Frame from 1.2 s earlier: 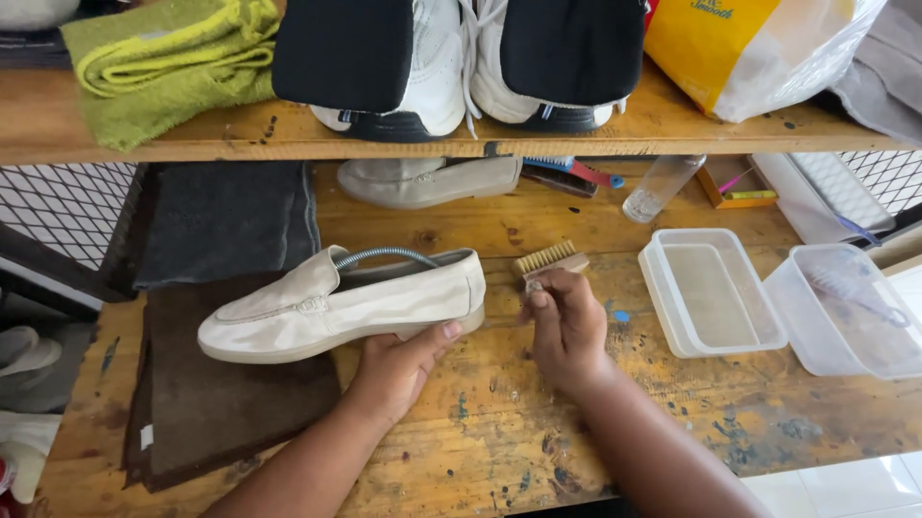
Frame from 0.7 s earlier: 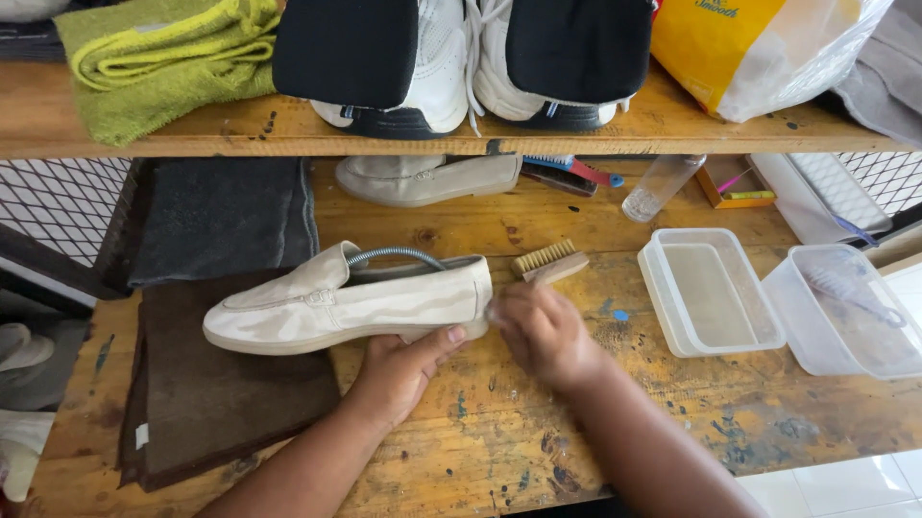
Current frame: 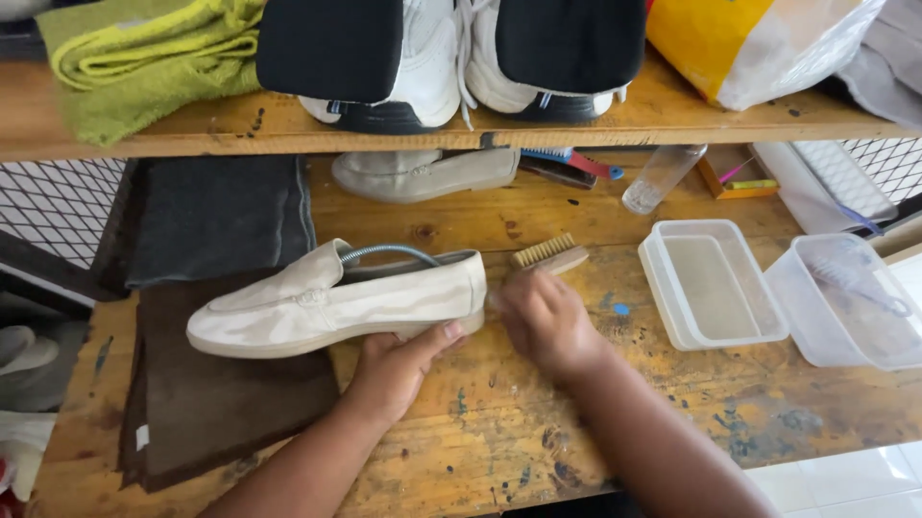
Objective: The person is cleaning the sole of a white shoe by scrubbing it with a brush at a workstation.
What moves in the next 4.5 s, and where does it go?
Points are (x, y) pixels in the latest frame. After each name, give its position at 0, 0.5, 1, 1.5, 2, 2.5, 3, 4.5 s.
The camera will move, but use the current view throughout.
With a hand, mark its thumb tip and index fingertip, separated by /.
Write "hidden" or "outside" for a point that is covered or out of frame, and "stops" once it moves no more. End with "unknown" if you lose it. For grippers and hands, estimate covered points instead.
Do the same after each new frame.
white suede loafer with shoe tree: (340, 305) (333, 306) (339, 295) (333, 299) (332, 295) (328, 304) (327, 309) (321, 313)
small gray cleaning eraser: (494, 299) (481, 318) (494, 287) (481, 313) (496, 286) (486, 301) (487, 302) (487, 311)
left hand: (476, 307)/(464, 321) (480, 311)/(463, 317) (468, 307)/(455, 312) (466, 317)/(459, 313) (445, 324)/(444, 291) (448, 327)/(449, 289) (453, 329)/(447, 291) (476, 318)/(467, 324)
right hand: (500, 312)/(500, 299) (486, 333)/(490, 322) (493, 301)/(503, 293) (480, 325)/(482, 312) (498, 289)/(506, 290) (488, 304)/(492, 301) (499, 296)/(496, 300) (499, 317)/(494, 307)

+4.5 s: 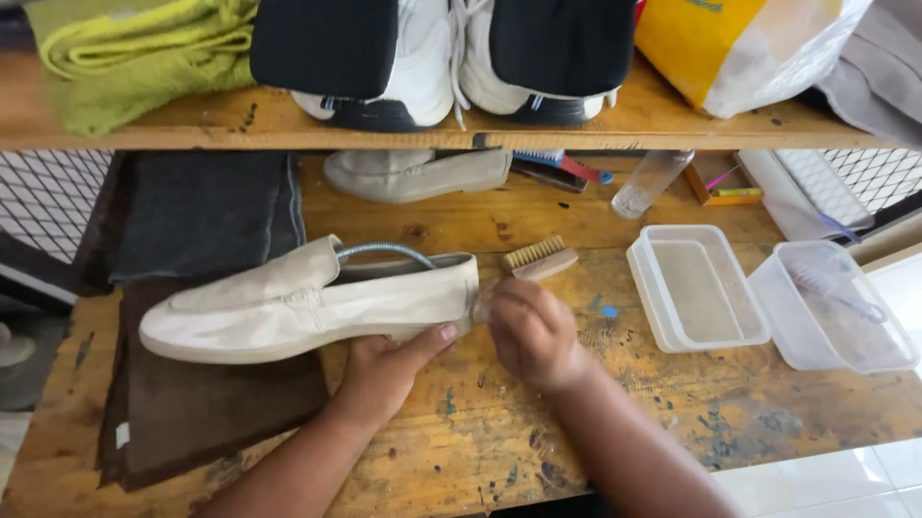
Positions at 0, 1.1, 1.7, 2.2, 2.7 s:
right hand: (493, 315)/(489, 305) (490, 291)/(485, 283) (477, 316)/(472, 308) (492, 315)/(488, 301) (494, 300)/(489, 291)

